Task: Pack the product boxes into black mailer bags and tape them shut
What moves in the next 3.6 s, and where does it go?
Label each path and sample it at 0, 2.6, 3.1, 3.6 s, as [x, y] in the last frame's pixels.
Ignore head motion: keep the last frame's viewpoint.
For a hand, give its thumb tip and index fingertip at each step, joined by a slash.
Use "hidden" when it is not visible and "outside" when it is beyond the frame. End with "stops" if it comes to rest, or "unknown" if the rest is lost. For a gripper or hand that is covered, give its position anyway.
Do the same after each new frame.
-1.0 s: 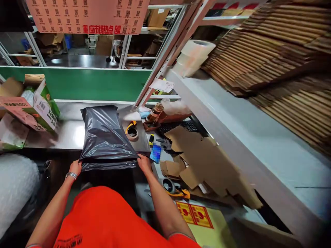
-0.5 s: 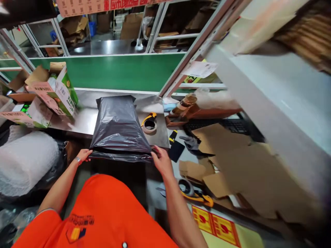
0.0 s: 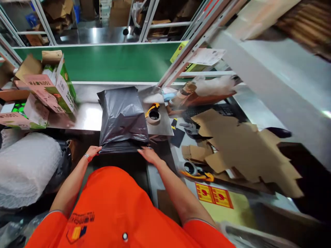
black mailer bag package: [122, 118] hidden hidden [141, 123]

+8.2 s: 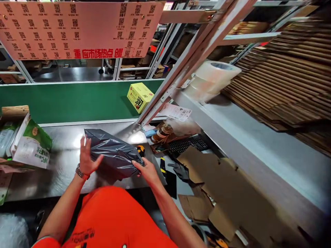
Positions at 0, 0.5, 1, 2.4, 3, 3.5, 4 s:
yellow tape dispenser with tape roll: [141, 151] [141, 151] [141, 151] [149, 151] [97, 130] [87, 131] [101, 141]
left hand: [100, 154]/[93, 142] [119, 162]/[123, 158] [96, 139]/[96, 134] [107, 139]/[105, 136] [86, 117]/[95, 123] [81, 130]/[85, 134] [89, 145]/[86, 151]
right hand: [130, 162]/[135, 163] [124, 160]/[129, 158] [121, 161]/[118, 155] [152, 148]/[151, 142] [104, 122]/[106, 117] [93, 129]/[96, 122] [108, 138]/[108, 133]

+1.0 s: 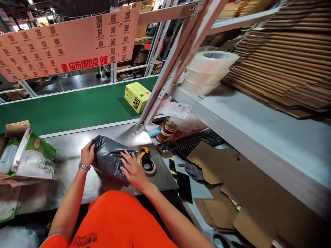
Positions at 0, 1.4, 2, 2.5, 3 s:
black mailer bag package: [113, 158] [116, 165] [113, 166] stops
yellow tape dispenser with tape roll: [146, 161] [148, 154] [86, 140] [80, 141] [97, 149]
left hand: [95, 146]/[95, 141] [104, 146]/[102, 143] [81, 126]/[90, 131] [81, 139]/[85, 142] [90, 152]/[87, 159]
right hand: [121, 167]/[118, 160] [153, 150]/[152, 144] [95, 130]/[98, 124] [86, 138]/[91, 130] [103, 145]/[104, 139]

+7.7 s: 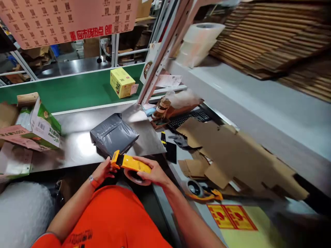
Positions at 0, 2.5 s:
black mailer bag package: [114, 136] [106, 118]
yellow tape dispenser with tape roll: [134, 169] [135, 122]
left hand: [110, 156]/[116, 164] [88, 120]/[91, 130]
right hand: [137, 173]/[132, 158] [137, 121]/[133, 121]

